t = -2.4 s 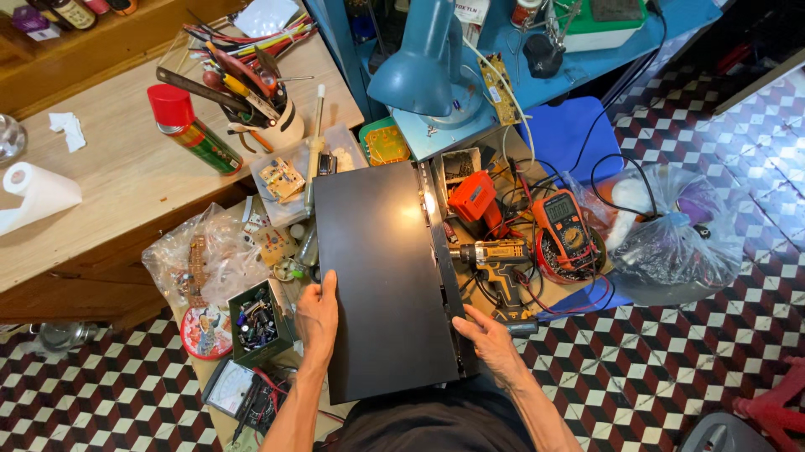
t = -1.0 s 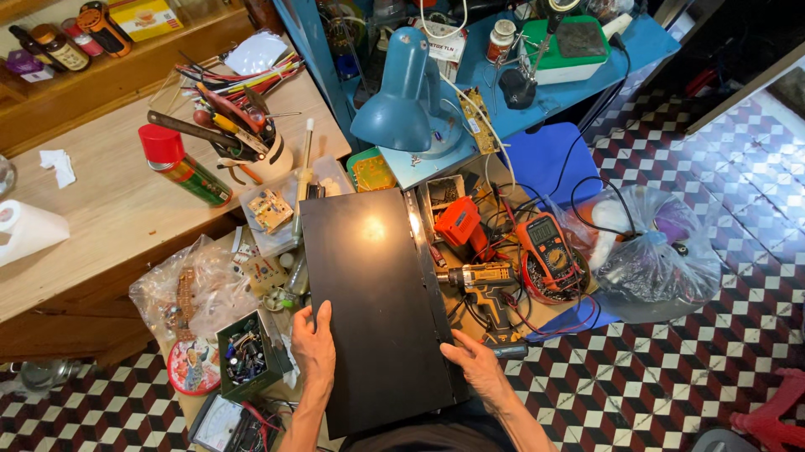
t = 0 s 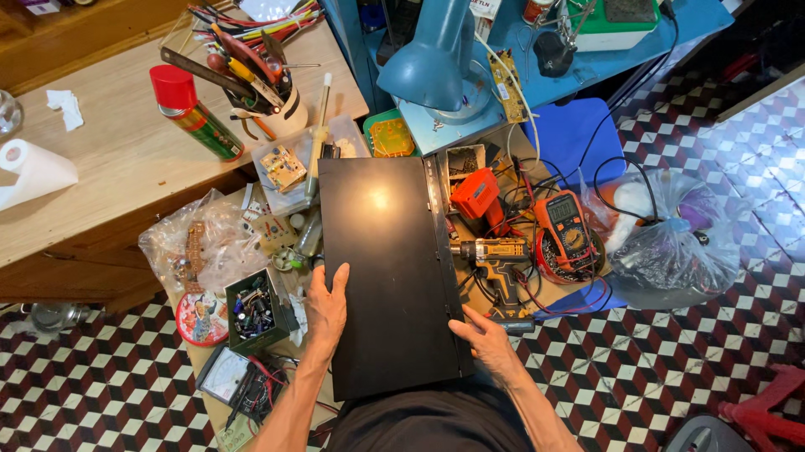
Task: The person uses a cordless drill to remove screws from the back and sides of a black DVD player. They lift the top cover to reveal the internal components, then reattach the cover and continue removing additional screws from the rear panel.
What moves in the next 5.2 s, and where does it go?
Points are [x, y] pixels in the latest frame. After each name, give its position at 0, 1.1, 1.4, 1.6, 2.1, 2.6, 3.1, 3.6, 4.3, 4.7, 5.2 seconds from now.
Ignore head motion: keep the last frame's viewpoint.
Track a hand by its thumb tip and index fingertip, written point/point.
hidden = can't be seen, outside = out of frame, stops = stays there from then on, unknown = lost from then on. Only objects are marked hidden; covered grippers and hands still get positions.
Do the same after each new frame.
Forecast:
black DVD player top cover: [386, 276] [365, 271] [326, 257] [295, 250] [258, 263] [265, 268] [262, 276] [270, 277] [272, 270] [283, 258] [303, 256]
black DVD player body: [402, 274] [428, 264] [404, 268] [402, 266] [396, 269] [402, 274] [405, 275] [404, 273] [402, 271] [403, 269] [387, 268]
left hand: [344, 265]/[337, 270] [314, 261]/[328, 259] [305, 266]/[333, 258] [299, 276]/[315, 251] [280, 283]/[326, 250] [311, 284]/[336, 257] [311, 285]/[338, 259] [314, 285]/[340, 261] [317, 286]/[345, 262] [299, 284]/[346, 266] [300, 287]/[334, 271]

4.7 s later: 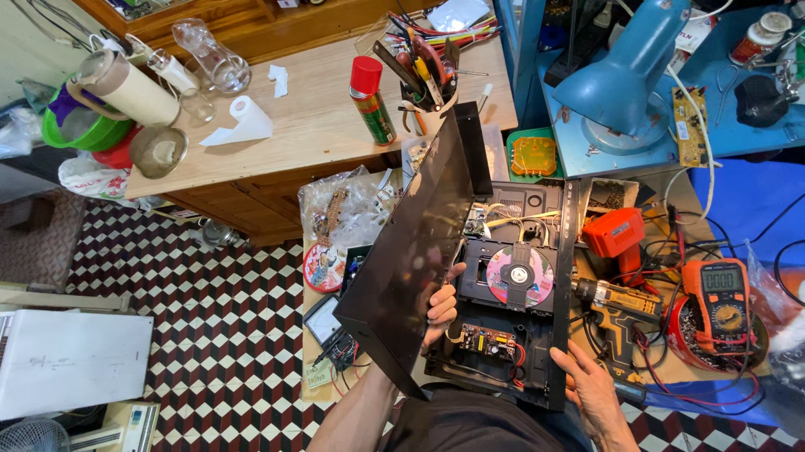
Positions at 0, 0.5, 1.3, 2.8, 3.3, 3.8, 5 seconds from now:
black DVD player top cover: [409, 245] [426, 248] [468, 275] [492, 286] [494, 288] [495, 291] [485, 291]
black DVD player body: [509, 291] [496, 285] [536, 291] [506, 289] [508, 289] [509, 291] [501, 293]
left hand: [415, 272]/[461, 270] [416, 275]/[450, 270] [426, 268]/[428, 272] [452, 271]/[453, 273] [454, 272]/[452, 275] [452, 268]/[453, 271] [443, 266]/[441, 269]
right hand: [557, 354]/[571, 349] [550, 354]/[555, 341] [562, 355]/[561, 341] [558, 348]/[546, 358] [564, 343]/[552, 345] [564, 340]/[548, 344] [557, 357]/[558, 351]

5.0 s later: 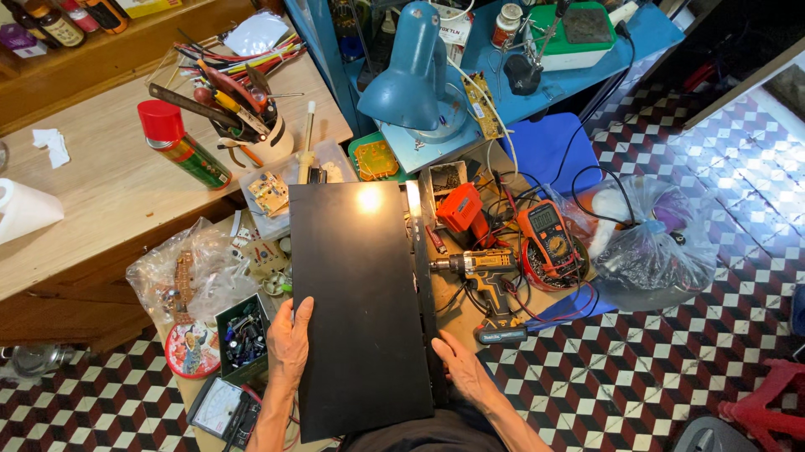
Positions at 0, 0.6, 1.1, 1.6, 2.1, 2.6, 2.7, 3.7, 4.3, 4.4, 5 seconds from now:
black DVD player top cover: [358, 308] [360, 302] [366, 305] [369, 305] [368, 305] [359, 295] [360, 297] [401, 334] [393, 364] [390, 353] [395, 345]
black DVD player body: [376, 301] [377, 299] [381, 303] [380, 303] [380, 302] [368, 292] [370, 295] [404, 326] [391, 359] [388, 347] [391, 339]
left hand: [308, 300]/[310, 303] [307, 299]/[314, 301] [315, 296]/[318, 298] [318, 299]/[322, 301] [318, 302]/[325, 308] [319, 300]/[304, 290] [325, 299]/[317, 301] [387, 369]/[376, 361] [402, 390]/[412, 382] [404, 377]/[416, 368] [333, 399]/[351, 404]
right hand: [438, 340]/[440, 331] [442, 338]/[443, 331] [443, 339]/[444, 332] [445, 338]/[448, 332] [447, 336]/[443, 331] [448, 330]/[440, 327] [449, 329]/[443, 325] [482, 284]/[483, 283] [401, 286]/[411, 281] [395, 264]/[394, 261] [463, 278]/[472, 277]

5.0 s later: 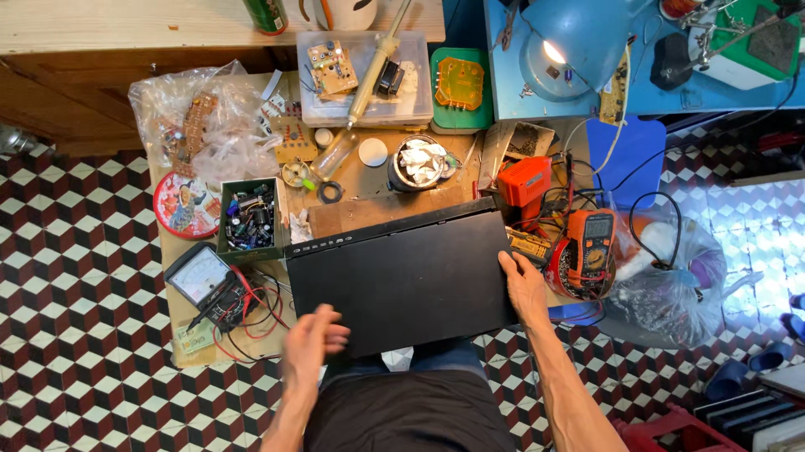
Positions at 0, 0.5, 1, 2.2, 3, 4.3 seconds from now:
left hand: [326, 312]/[337, 319] [296, 283]/[299, 294] [294, 283]/[298, 292] [290, 272]/[287, 265] [293, 266]/[285, 260] [296, 266]/[286, 262]
right hand: [503, 255]/[505, 254] [500, 243]/[505, 246] [500, 243]/[502, 245] [500, 238]/[502, 241] [502, 243]/[502, 245] [493, 244]/[501, 248]

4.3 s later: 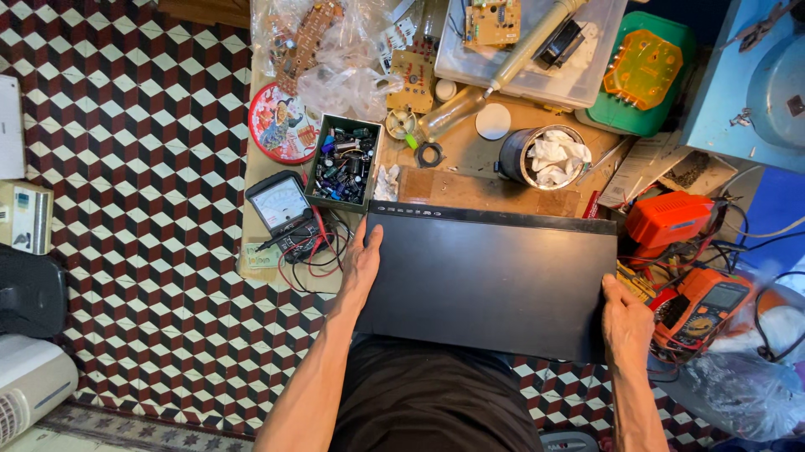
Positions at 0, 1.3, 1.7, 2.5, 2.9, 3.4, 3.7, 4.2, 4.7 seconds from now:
black DVD player top cover: [485, 285] [478, 278] [485, 277] [491, 295] [460, 274] [443, 265] [420, 250] [429, 270] [451, 295]
black DVD player body: [485, 280] [479, 273] [486, 272] [490, 307] [456, 294] [435, 284] [419, 268] [425, 286] [453, 311]
left hand: [379, 228]/[368, 215] [379, 219]/[374, 216] [378, 222]/[371, 223] [373, 244]/[369, 249] [353, 239]/[338, 227] [358, 238]/[328, 215] [579, 359]/[635, 316] [583, 340]/[640, 308] [599, 335]/[659, 305]
right hand: [611, 279]/[613, 281] [607, 272]/[612, 277] [606, 272]/[598, 280] [620, 280]/[621, 269] [592, 251]/[606, 263] [574, 236]/[579, 245] [575, 228]/[577, 238] [576, 219]/[572, 228] [641, 306]/[632, 274]

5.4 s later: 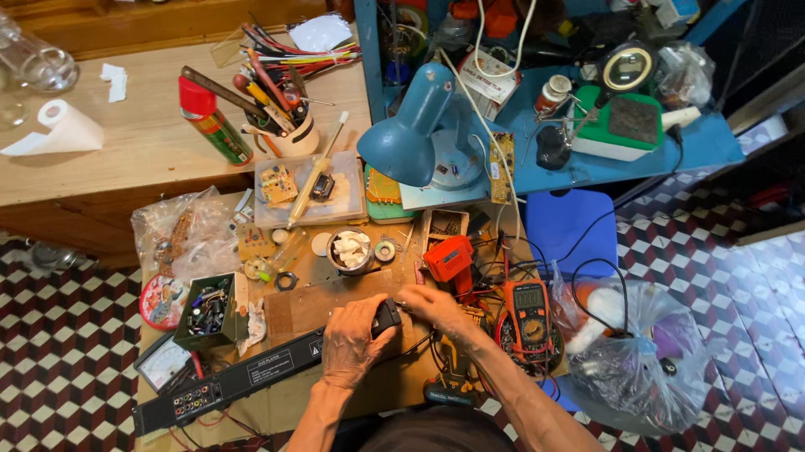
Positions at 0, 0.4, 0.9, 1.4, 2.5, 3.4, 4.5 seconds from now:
black DVD player top cover: [264, 354] [261, 351] [255, 347] [253, 341] [253, 346] [257, 350] [276, 355]
black DVD player body: [268, 369] [265, 367] [259, 362] [257, 354] [257, 358] [261, 364] [277, 368]
left hand: [393, 333]/[382, 296] [387, 330]/[371, 294] [382, 325]/[366, 295] [379, 320]/[362, 293] [382, 322]/[364, 294] [388, 328]/[369, 300] [394, 326]/[377, 302]
right hand: [405, 297]/[401, 290] [417, 198]/[420, 191] [407, 180]/[412, 175] [398, 288]/[398, 289] [385, 301]/[389, 301] [474, 328]/[468, 330] [564, 347]/[561, 350]

